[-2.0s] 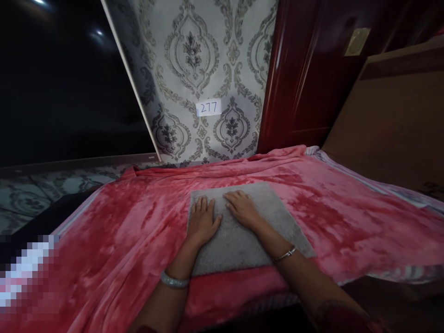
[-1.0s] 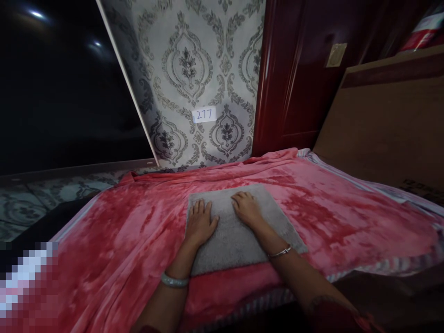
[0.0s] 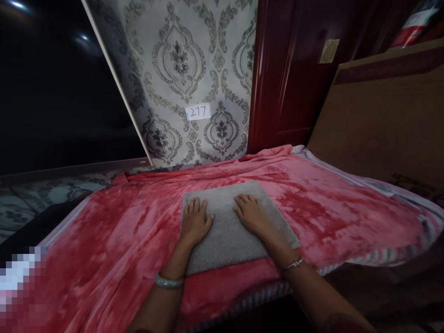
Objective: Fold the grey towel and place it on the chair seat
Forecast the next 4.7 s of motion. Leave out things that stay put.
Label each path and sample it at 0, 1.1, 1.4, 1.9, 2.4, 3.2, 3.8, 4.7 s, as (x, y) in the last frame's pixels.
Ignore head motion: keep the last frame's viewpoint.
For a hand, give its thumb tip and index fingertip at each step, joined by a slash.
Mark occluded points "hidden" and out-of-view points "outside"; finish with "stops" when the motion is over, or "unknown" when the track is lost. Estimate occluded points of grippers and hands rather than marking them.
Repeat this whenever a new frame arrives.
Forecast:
right hand: (236, 206)/(234, 200) (240, 203)/(238, 197) (233, 206)/(232, 196) (231, 210)/(226, 202) (235, 215)/(230, 205) (239, 221)/(234, 213) (244, 223)/(240, 215) (240, 221)/(236, 211)

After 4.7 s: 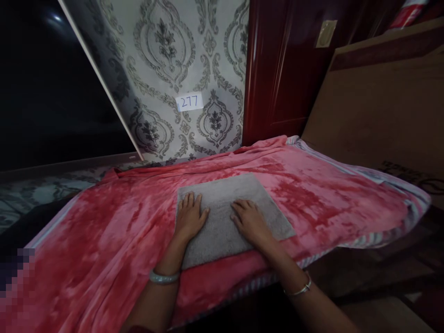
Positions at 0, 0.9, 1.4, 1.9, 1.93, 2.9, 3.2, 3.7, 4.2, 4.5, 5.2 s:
right hand: (235, 213)/(232, 204) (244, 211)/(238, 202) (226, 225)/(220, 217) (231, 232)/(224, 222) (226, 236)/(218, 226) (262, 236)/(255, 228) (242, 252)/(233, 243) (238, 253)/(227, 243) (235, 252)/(224, 240) (253, 241)/(244, 230) (234, 248)/(224, 235)

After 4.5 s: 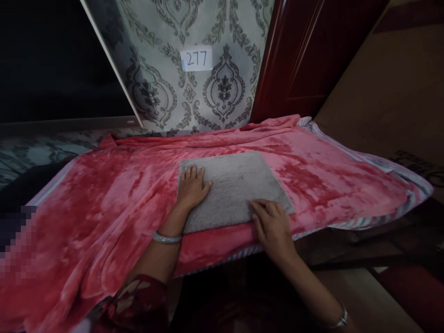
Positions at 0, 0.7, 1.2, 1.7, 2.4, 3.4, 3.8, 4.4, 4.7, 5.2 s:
right hand: (253, 214)/(245, 204) (233, 219)/(225, 207) (226, 211)/(220, 200) (256, 204)/(252, 195) (240, 200)/(236, 192) (253, 188)/(250, 183) (223, 186)/(217, 176) (228, 173)/(221, 170) (243, 164)/(238, 162) (247, 163)/(241, 161)

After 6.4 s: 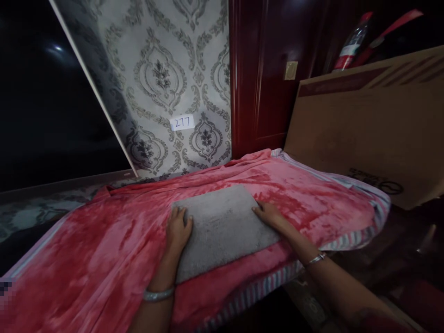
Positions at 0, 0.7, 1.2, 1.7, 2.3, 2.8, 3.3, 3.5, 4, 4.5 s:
grey towel: (217, 228) (218, 228) (216, 230) (220, 230) (218, 228) (219, 220) (228, 224) (227, 223) (224, 237) (219, 246)
left hand: (188, 217)/(186, 209) (180, 216)/(173, 208) (174, 222)/(166, 213) (172, 237)/(180, 238) (171, 245)/(173, 240) unknown
right hand: (254, 209)/(252, 204) (258, 212)/(259, 218) (258, 212)/(258, 218) (259, 213)/(260, 219) (257, 206)/(252, 202) (251, 200)/(243, 190) (261, 225)/(257, 209) (260, 232)/(256, 215) (262, 265)/(257, 239) (284, 285)/(267, 288)

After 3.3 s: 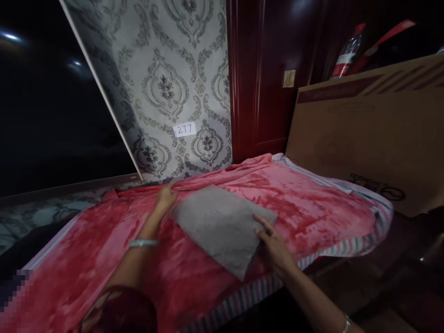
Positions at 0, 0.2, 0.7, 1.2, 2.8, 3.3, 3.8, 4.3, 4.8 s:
grey towel: (222, 225) (222, 224) (217, 237) (212, 246) (206, 222) (210, 227) stops
left hand: (178, 189)/(180, 183) (214, 255)/(214, 259) (251, 270)/(261, 265) (222, 282)/(224, 272) unknown
right hand: (254, 227)/(252, 212) (253, 234)/(252, 217) (251, 265)/(251, 241) (269, 282)/(255, 286) (240, 207)/(241, 204) (242, 213)/(241, 213) (243, 212)/(240, 209) (223, 205)/(222, 192) (219, 217)/(220, 205)

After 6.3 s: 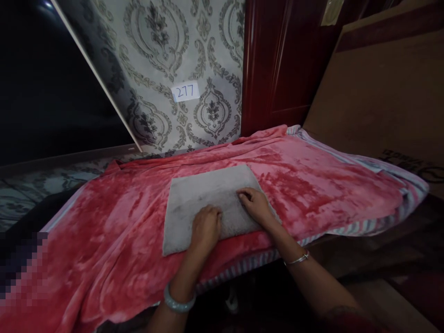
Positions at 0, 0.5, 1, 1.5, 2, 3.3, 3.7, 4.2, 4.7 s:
left hand: (218, 216)/(222, 216) (197, 215)/(202, 214) (177, 216)/(183, 219) (220, 221)/(219, 205) (210, 221)/(216, 215) (174, 219)/(178, 224) (229, 206)/(232, 206) (181, 206)/(185, 207) (173, 207)/(174, 209)
right hand: (241, 196)/(235, 194) (241, 196)/(235, 194) (242, 196)/(235, 194) (242, 196)/(235, 195) (244, 198)/(237, 197) (243, 206)/(237, 206) (237, 193)/(230, 186) (234, 200)/(229, 190) (234, 201)/(229, 190)

